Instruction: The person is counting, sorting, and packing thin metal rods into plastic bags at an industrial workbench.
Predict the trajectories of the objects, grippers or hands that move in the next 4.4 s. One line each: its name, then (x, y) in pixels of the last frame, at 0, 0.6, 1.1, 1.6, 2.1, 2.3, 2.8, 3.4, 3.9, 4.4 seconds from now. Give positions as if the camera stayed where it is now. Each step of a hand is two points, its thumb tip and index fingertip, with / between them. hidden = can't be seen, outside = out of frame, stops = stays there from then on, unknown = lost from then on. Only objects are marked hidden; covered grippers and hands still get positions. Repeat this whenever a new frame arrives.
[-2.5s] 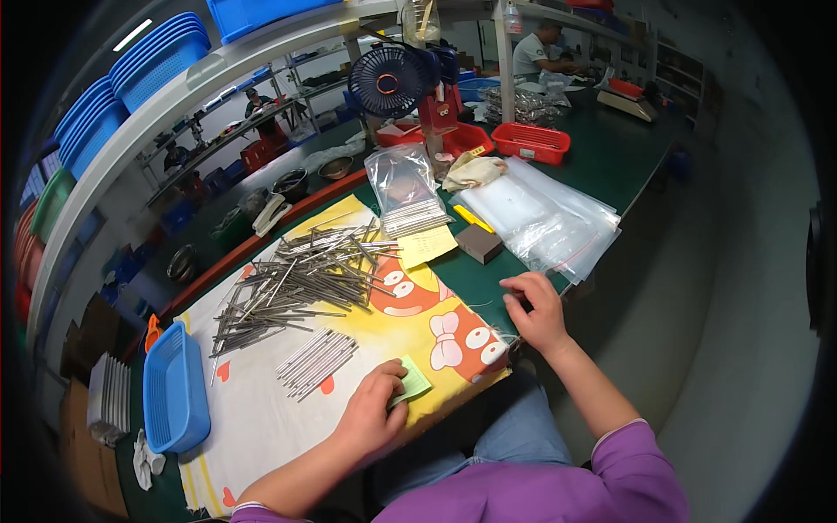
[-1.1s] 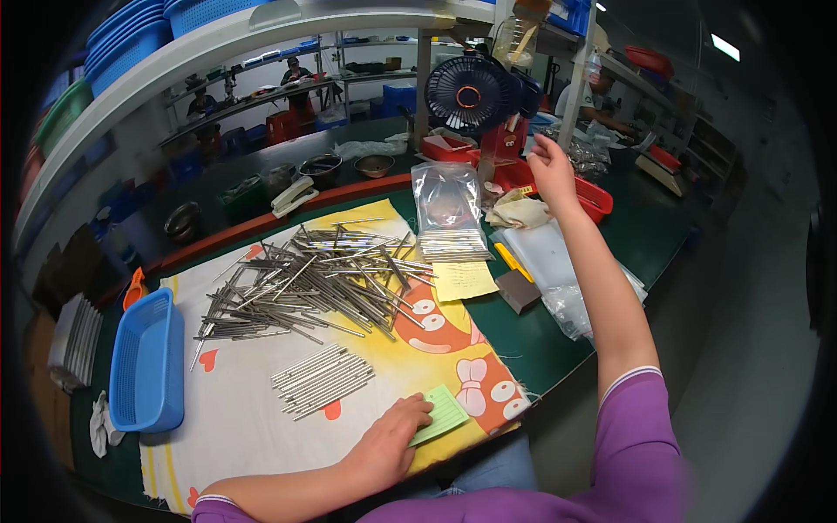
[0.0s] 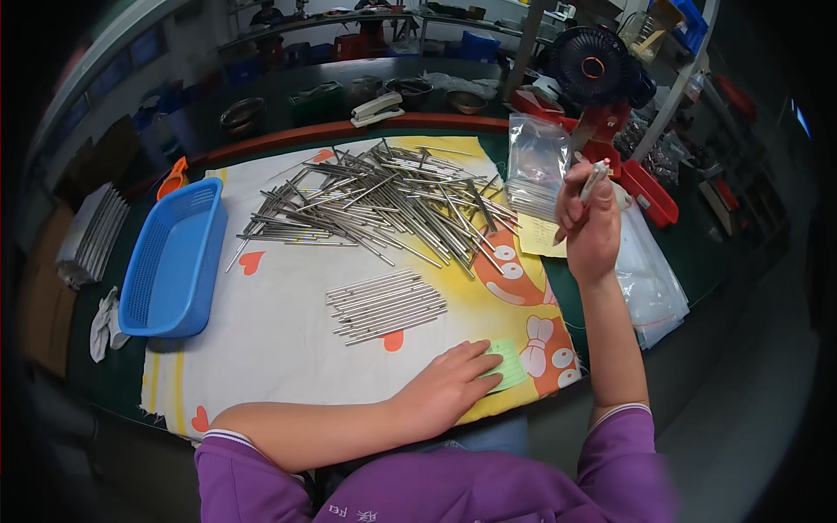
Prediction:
white pen with orange pattern: (594, 179) (600, 317) (574, 256) (591, 280) (551, 332) (555, 330) (559, 323) stops
left hand: (474, 396)/(497, 378) (478, 407)/(492, 375) (470, 424)/(491, 380) (468, 427)/(491, 378) (466, 423)/(489, 387) (467, 424)/(490, 390) stops
right hand: (612, 181)/(567, 178) (645, 300)/(616, 306) (562, 265)/(564, 252) (610, 277)/(580, 255) (497, 325)/(501, 331) (490, 336)/(508, 337) (500, 320)/(510, 333) (489, 337)/(514, 339) (501, 321)/(508, 320) (497, 325)/(506, 327)

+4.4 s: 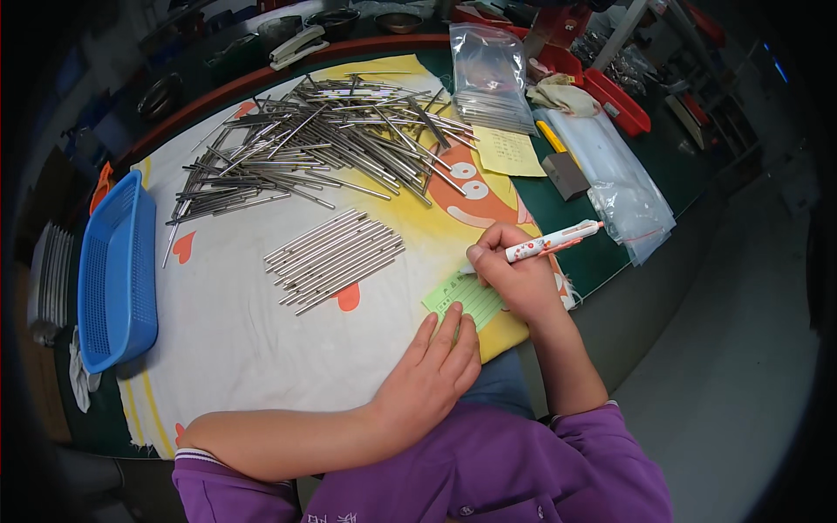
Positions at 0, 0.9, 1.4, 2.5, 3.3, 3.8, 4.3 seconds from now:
white pen with orange pattern: (538, 246) (525, 244) (523, 245) (524, 244) (523, 246) (524, 242) (594, 242)
right hand: (466, 256)/(477, 256) (455, 261)/(483, 262) (453, 266)/(481, 265) (454, 263)/(481, 264) (457, 261)/(485, 262) (462, 255)/(488, 260) (575, 208)/(559, 215)

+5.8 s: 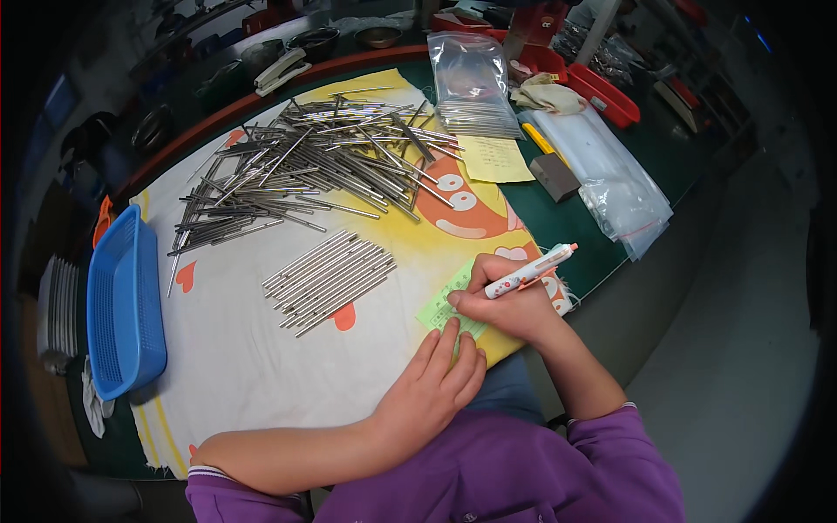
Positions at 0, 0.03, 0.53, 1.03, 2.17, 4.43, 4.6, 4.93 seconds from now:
right hand: (451, 300)/(478, 301) (452, 300)/(478, 301) (451, 300)/(475, 300) (452, 302)/(475, 302) (456, 299)/(482, 298) (461, 286)/(486, 291) stops

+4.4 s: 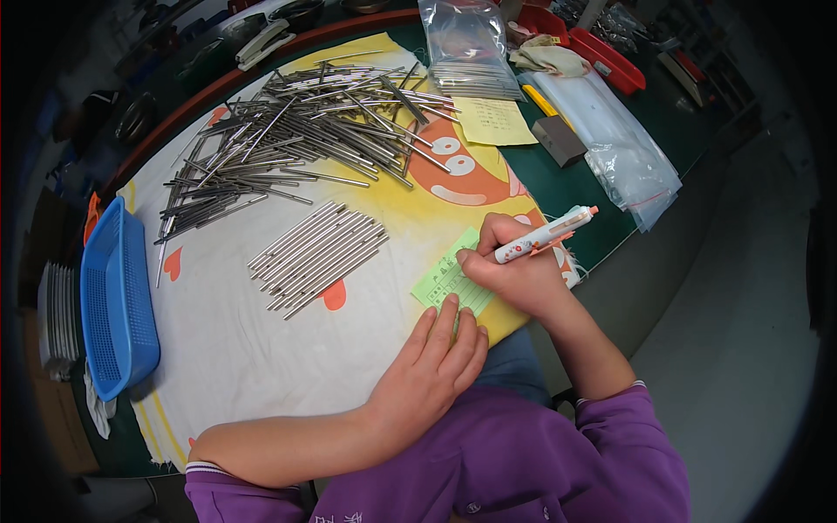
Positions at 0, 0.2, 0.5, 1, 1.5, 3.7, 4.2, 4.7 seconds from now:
white pen with orange pattern: (532, 242) (532, 240) (532, 240) (533, 239) (546, 229) (536, 226) stops
right hand: (461, 257)/(488, 262) (462, 258)/(489, 263) (462, 259)/(492, 261) (463, 256)/(493, 258) (471, 238)/(496, 248) (467, 250)/(497, 253) (467, 248)/(497, 252) (470, 243)/(498, 246)

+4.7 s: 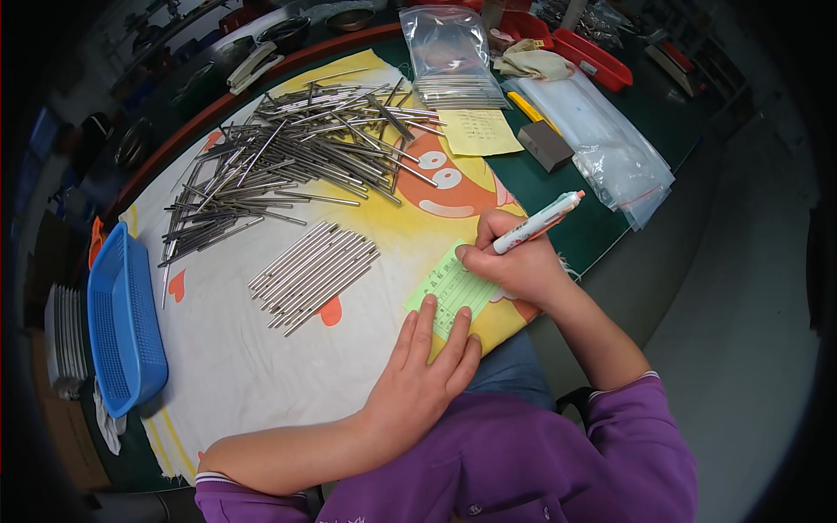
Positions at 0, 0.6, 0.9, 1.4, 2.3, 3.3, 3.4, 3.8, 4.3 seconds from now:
white pen with orange pattern: (527, 229) (555, 205) (576, 226) (560, 236) (519, 245) (473, 203) (442, 197) (423, 187) (456, 140)
green paper slip: (451, 290) (461, 290) (457, 288) (457, 288) (459, 276) (405, 260) (380, 252) (219, 155) (234, 169)
right hand: (460, 255)/(488, 256) (511, 194)/(512, 213) (545, 187)/(519, 192) (511, 192)/(490, 196) (488, 231)/(469, 205) (425, 221)/(415, 190) (396, 212)/(386, 184) (404, 162)/(405, 145) (448, 147)/(437, 117)

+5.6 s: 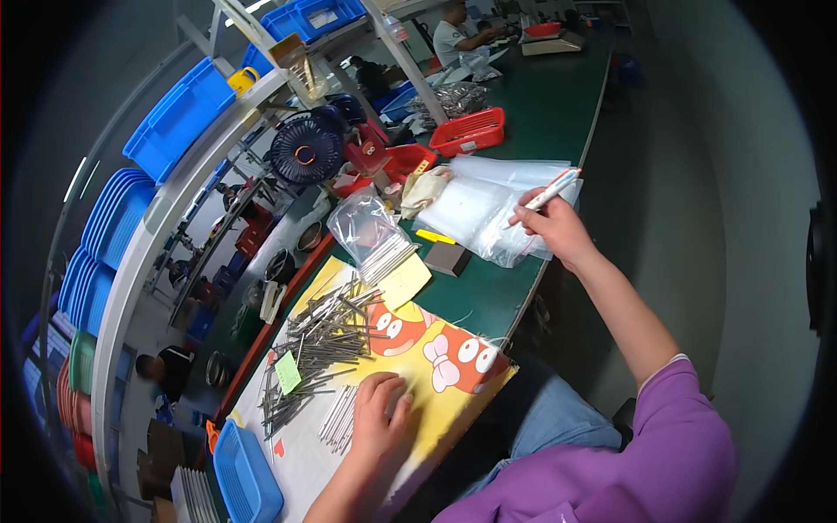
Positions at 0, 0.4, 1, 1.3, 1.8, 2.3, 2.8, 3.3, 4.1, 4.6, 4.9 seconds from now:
white pen with orange pattern: (544, 197) (390, 112) (384, 111) hidden hidden hidden hidden hidden hidden hidden hidden
left hand: (409, 398)/(402, 384) (469, 387)/(463, 367) (483, 383)/(474, 367) (492, 383)/(480, 368) (487, 377)/(477, 364) (411, 446)/(403, 441) (386, 442)/(325, 412) (384, 445)/(324, 409) (382, 443)/(327, 410) (376, 440)/(331, 410) (363, 437)/(325, 413)
right hand: (521, 204)/(516, 203) (382, 114)/(382, 111) (376, 116)/(390, 111) (383, 121)/(390, 119) (339, 242)/(332, 231) (373, 437)/(333, 417) (381, 432)/(344, 395) (374, 418)/(341, 382) (393, 408)/(334, 387) (390, 435)/(346, 399) (394, 451)/(350, 421)

